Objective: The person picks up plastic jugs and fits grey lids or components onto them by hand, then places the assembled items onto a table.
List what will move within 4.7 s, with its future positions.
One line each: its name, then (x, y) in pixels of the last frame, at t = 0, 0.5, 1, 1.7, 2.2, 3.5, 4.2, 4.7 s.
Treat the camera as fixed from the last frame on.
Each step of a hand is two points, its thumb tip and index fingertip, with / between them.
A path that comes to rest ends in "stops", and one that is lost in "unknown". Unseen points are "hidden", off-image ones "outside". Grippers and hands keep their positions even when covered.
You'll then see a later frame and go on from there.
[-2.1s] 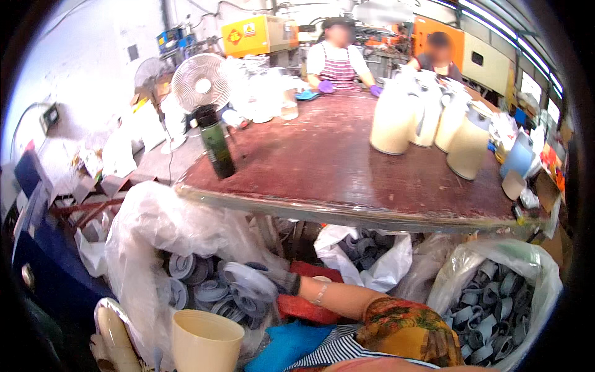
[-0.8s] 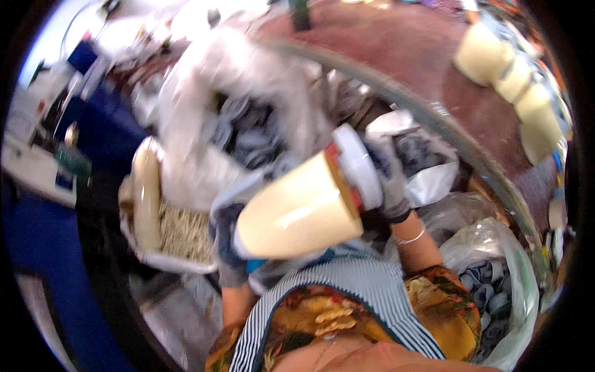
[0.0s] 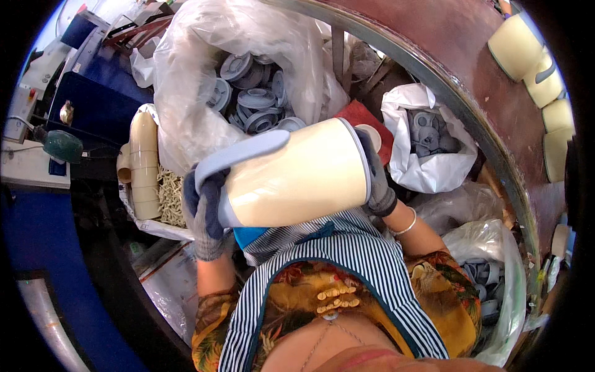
cream plastic jug with grey handle: (293, 177) (291, 187) (390, 97) hidden hidden (497, 17) stops
round grey jug base: (359, 161) (350, 173) hidden hidden hidden hidden hidden hidden
cream plastic jug body: hidden hidden hidden hidden (181, 248) (279, 162) (287, 175) (288, 174)
cream plastic sprue: hidden hidden hidden hidden hidden (252, 183) (255, 195) hidden
left hand: (202, 177)/(210, 165) (225, 174)/(240, 173) (301, 126)/(271, 10) (199, 235)/(191, 230) (185, 265)/(173, 284) (253, 238)/(218, 219) (286, 226)/(274, 208) (216, 201)/(197, 176)
right hand: (346, 163)/(345, 130) (341, 177)/(337, 151) (465, 141)/(462, 104) (462, 63)/(466, 37) (324, 137)/(312, 114) (277, 221)/(270, 149) (279, 225)/(262, 169) (265, 227)/(263, 161)

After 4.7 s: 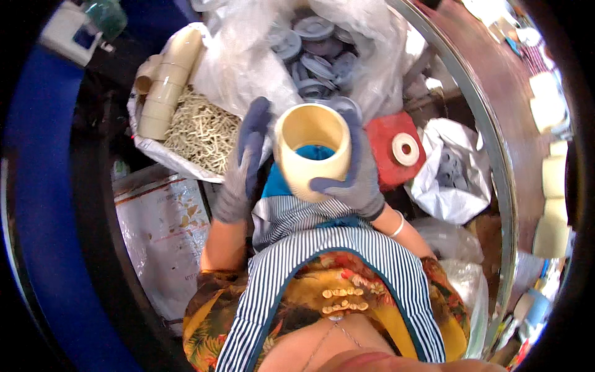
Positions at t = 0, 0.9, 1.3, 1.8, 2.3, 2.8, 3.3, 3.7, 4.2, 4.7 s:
cream plastic jug body: (312, 151) (253, 164) (278, 172) (270, 173) (294, 185) (314, 191) (335, 199) (336, 203) stops
grey jug top with handle: hidden hidden hidden (377, 202) (391, 194) (411, 177) (351, 124) (340, 143) stops
left hand: (268, 141)/(253, 107) (299, 126)/(318, 114) (297, 138)/(313, 127) (263, 146)/(267, 123) (294, 150)/(301, 134) (308, 140)/(326, 144) (307, 141)/(330, 142) (302, 129)/(337, 140) (304, 132)/(338, 144) (311, 127)/(335, 135)
right hand: (313, 187)/(343, 121) (404, 303)/(421, 294) (433, 284)/(448, 290) (396, 183)/(392, 174) (411, 201)/(412, 188) (430, 189)/(425, 181) (383, 127)/(370, 136) (375, 136)/(365, 140) (375, 129)/(369, 139) (369, 134)/(363, 137)

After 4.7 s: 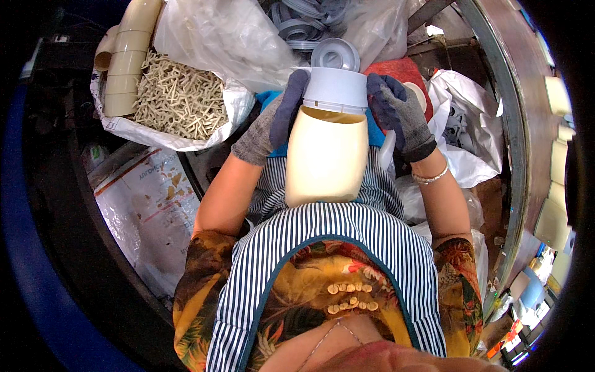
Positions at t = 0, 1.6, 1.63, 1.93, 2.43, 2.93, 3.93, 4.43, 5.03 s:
cream plastic jug body: (327, 156) (415, 108) (415, 107) (417, 106) (407, 80) (204, 78) (311, 92) (324, 130) (342, 129)
grey jug top with handle: (337, 90) (432, 81) (432, 80) (434, 83) (315, 89) (157, 137) (237, 134) (236, 149) (231, 151)
thick beige ring tool: (416, 96) (532, 149) (542, 151) (526, 74) (459, 134) (416, 104) stops
round grey jug base: (335, 57) (335, 57) (335, 57) (335, 57) (335, 57) (335, 57) (409, 94) (409, 126) (421, 131)
left hand: (299, 75)/(330, 83) (422, 109)/(422, 56) (422, 109)/(422, 56) (419, 112)/(421, 57) (485, 101)/(471, 57) (141, 121)/(130, 111) (213, 109)/(221, 98) (219, 102)/(239, 98) (214, 112)/(221, 98)
right hand: (374, 82)/(365, 85) (533, 150)/(543, 139) (541, 148)/(549, 137) (506, 75)/(523, 64) (466, 124)/(474, 117) (363, 76)/(378, 60) (404, 98)/(408, 75) (405, 150)/(404, 89) (409, 133)/(414, 91)

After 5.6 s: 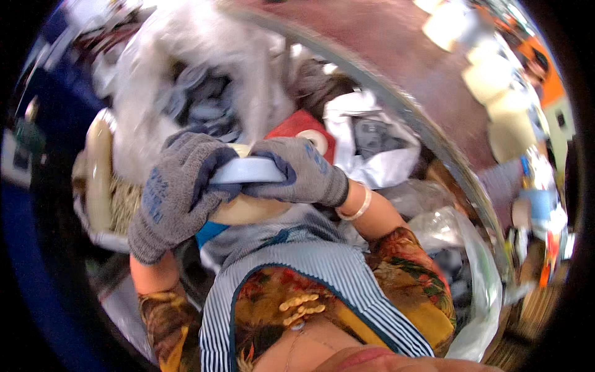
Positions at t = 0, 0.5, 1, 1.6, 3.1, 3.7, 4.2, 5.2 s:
cream plastic jug body: (246, 200) (459, 55) hidden hidden hidden hidden hidden hidden
grey jug top with handle: (246, 171) (495, 40) hidden hidden hidden hidden hidden hidden
cream plastic jug body: hidden hidden hidden hidden (139, 288) (223, 221) (212, 223) (228, 225)
cream plastic sprue: hidden hidden hidden hidden (129, 282) (218, 220) hidden hidden
left hand: (221, 186)/(210, 137) (235, 179)/(234, 154) (154, 266)/(154, 262) (160, 297)/(164, 293) (168, 298)/(119, 297) (247, 245)/(236, 218) (133, 197)/(132, 193) (180, 190)/(207, 179)
right hand: (265, 178)/(265, 133) (469, 58)/(476, 61) (276, 126)/(272, 106) (263, 145)/(254, 127) (222, 219)/(195, 183) (249, 244)/(220, 193) (239, 244)/(213, 186) (427, 263)/(437, 252)

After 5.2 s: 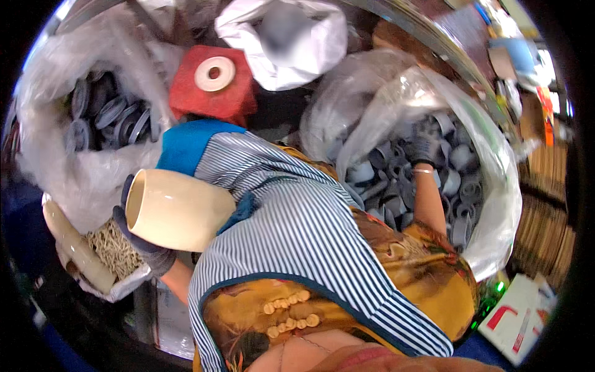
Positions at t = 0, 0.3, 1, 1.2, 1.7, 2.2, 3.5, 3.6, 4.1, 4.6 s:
thick beige ring tool: (215, 73) (215, 73) (215, 73) (215, 73) hidden hidden (204, 76) (221, 61) (145, 43) (193, 5)
cream plastic jug body: (179, 210) (185, 208) (178, 207) (179, 206) (183, 207) (190, 200) (132, 176) (141, 125) (203, 89) (189, 90)
grey jug top with handle: hidden (293, 62) (211, 52) (211, 48) (146, 137) (143, 162) (84, 154) (105, 93) (184, 55) (173, 56)
left hand: (118, 214)/(133, 184) (123, 210)/(137, 183) (151, 201)/(138, 185) (156, 199)/(139, 185) (161, 200)/(141, 183) (133, 193)/(149, 162) (107, 171)/(85, 156) (135, 115)/(95, 103) (211, 70)/(163, 48) (190, 70)/(140, 59)
right hand: (414, 134)/(421, 119) (299, 76)/(297, 36) (233, 61)/(231, 41) (229, 59)/(222, 45) (156, 113)/(159, 114) (142, 135)/(148, 135) (216, 82)/(209, 62) (228, 59)/(228, 40) (183, 13)/outside outside

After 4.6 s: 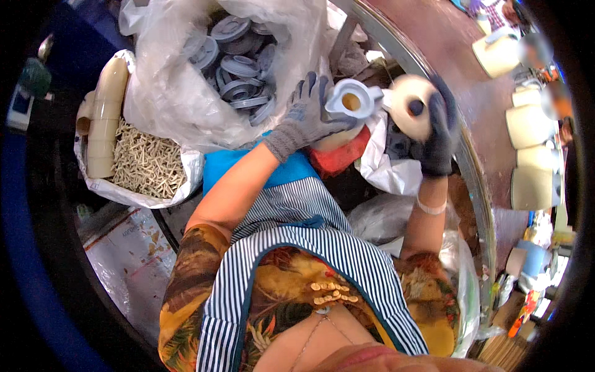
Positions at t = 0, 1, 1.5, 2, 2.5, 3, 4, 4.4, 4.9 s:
thick beige ring tool: (414, 108) (354, 138) stops
cream plastic jug body: (337, 133) (199, 151) (250, 144) (248, 164) (244, 173) (260, 175) (499, 103) hidden hidden
grey jug top with handle: (351, 101) (172, 199) (200, 181) (199, 201) (188, 204) (184, 203) (535, 86) hidden hidden
round grey jug base: hidden hidden (353, 136) (341, 128) (305, 154) (322, 150) hidden hidden hidden
left hand: (349, 122)/(330, 75) (163, 188)/(149, 179) (202, 172)/(186, 152) (178, 183)/(185, 172) (167, 173)/(186, 166) (171, 201)/(166, 175) (271, 144)/(267, 107) (272, 156)/(275, 141) (271, 150)/(272, 137)
right hand: (429, 97)/(426, 85) (241, 77)/(242, 55) (367, 137)/(374, 117) (335, 133)/(341, 111) (304, 164)/(298, 121) (307, 165)/(307, 132) (531, 119)/(524, 115) (453, 157)/(454, 139) (425, 293)/(436, 295)

